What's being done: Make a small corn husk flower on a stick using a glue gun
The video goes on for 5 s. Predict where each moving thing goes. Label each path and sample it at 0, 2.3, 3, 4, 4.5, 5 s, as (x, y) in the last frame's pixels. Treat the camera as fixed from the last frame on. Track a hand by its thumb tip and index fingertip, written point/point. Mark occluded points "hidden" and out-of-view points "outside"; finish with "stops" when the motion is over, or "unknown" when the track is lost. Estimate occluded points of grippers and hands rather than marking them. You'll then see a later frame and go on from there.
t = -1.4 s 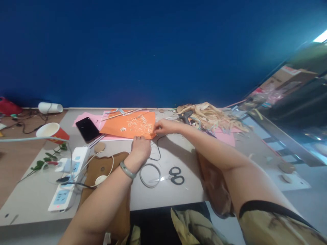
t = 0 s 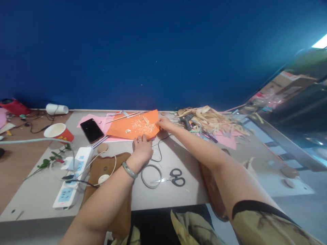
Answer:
orange sheet: (135, 126) hidden (152, 133) stops
small corn husk clippings: (143, 126) hidden (160, 132) stops
left hand: (151, 149)/(150, 143) (148, 146)/(147, 136) (147, 146)/(147, 137) (147, 148)/(149, 137) (147, 149)/(149, 142) (147, 149)/(149, 142)

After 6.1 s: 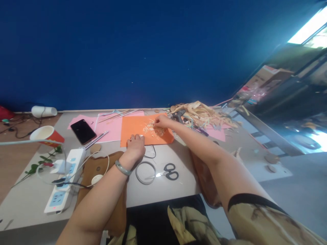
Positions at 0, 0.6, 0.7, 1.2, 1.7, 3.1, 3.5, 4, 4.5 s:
right hand: (155, 126)/(156, 126) (156, 125)/(155, 125) (156, 125)/(155, 124) (154, 125)/(155, 127) (156, 127)/(157, 128) (168, 133)/(174, 136) (169, 132)/(171, 131) (165, 131)/(166, 130) (164, 132)/(164, 130)

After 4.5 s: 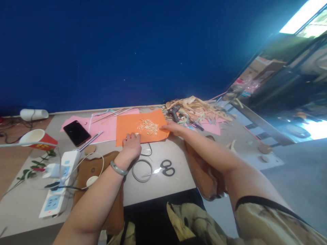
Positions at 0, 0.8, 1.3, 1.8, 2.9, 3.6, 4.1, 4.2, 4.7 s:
orange sheet: (143, 127) (155, 118) (185, 110) hidden hidden outside outside outside (177, 100)
small corn husk clippings: (148, 127) (159, 122) (190, 114) hidden hidden hidden hidden hidden hidden
left hand: (136, 144)/(139, 137) (133, 131)/(130, 117) (132, 126)/(125, 116) (136, 128)/(128, 119) (138, 132)/(131, 120) (139, 132)/(132, 121) (140, 133)/(135, 123) (142, 134)/(138, 126) (129, 125)/(121, 119)
right hand: (159, 129)/(159, 127) (172, 126)/(171, 123) (200, 125)/(202, 124) unknown

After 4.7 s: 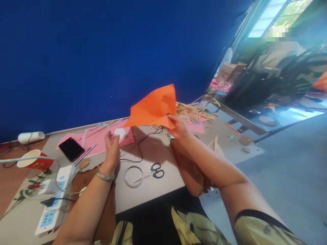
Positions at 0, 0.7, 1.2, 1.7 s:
orange sheet: (154, 109) (122, 122) (115, 129) hidden
left hand: (118, 135)/(111, 130) (116, 141)/(118, 130) (113, 136)/(113, 127) unknown
right hand: (167, 115)/(167, 112) (132, 122)/(129, 120) (123, 136)/(124, 134) (121, 135)/(123, 132)

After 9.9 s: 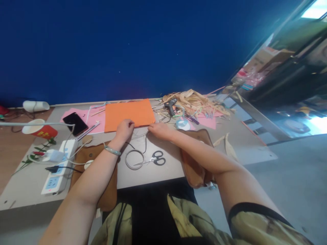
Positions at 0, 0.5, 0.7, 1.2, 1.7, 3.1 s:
left hand: (132, 125)/(134, 124) (129, 127)/(132, 126) (132, 130)/(136, 128) (136, 127)/(142, 119) (137, 121)/(135, 124) (133, 120)/(133, 127)
right hand: (153, 131)/(151, 131) (144, 133)/(138, 131) (145, 136)/(142, 136) (144, 131)/(136, 128) (149, 129)/(137, 129) (202, 113)/(201, 115)

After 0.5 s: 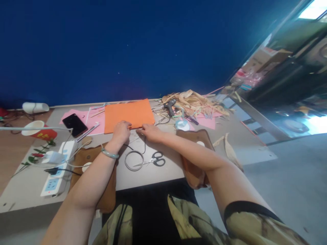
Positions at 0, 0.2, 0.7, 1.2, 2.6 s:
left hand: (129, 127)/(132, 127) (132, 131)/(135, 129) (136, 128)/(141, 120) (137, 122)/(134, 125) (133, 121)/(132, 128)
right hand: (143, 134)/(138, 131) (145, 137)/(142, 137) (143, 132)/(135, 129) (148, 130)/(137, 130) (201, 113)/(201, 115)

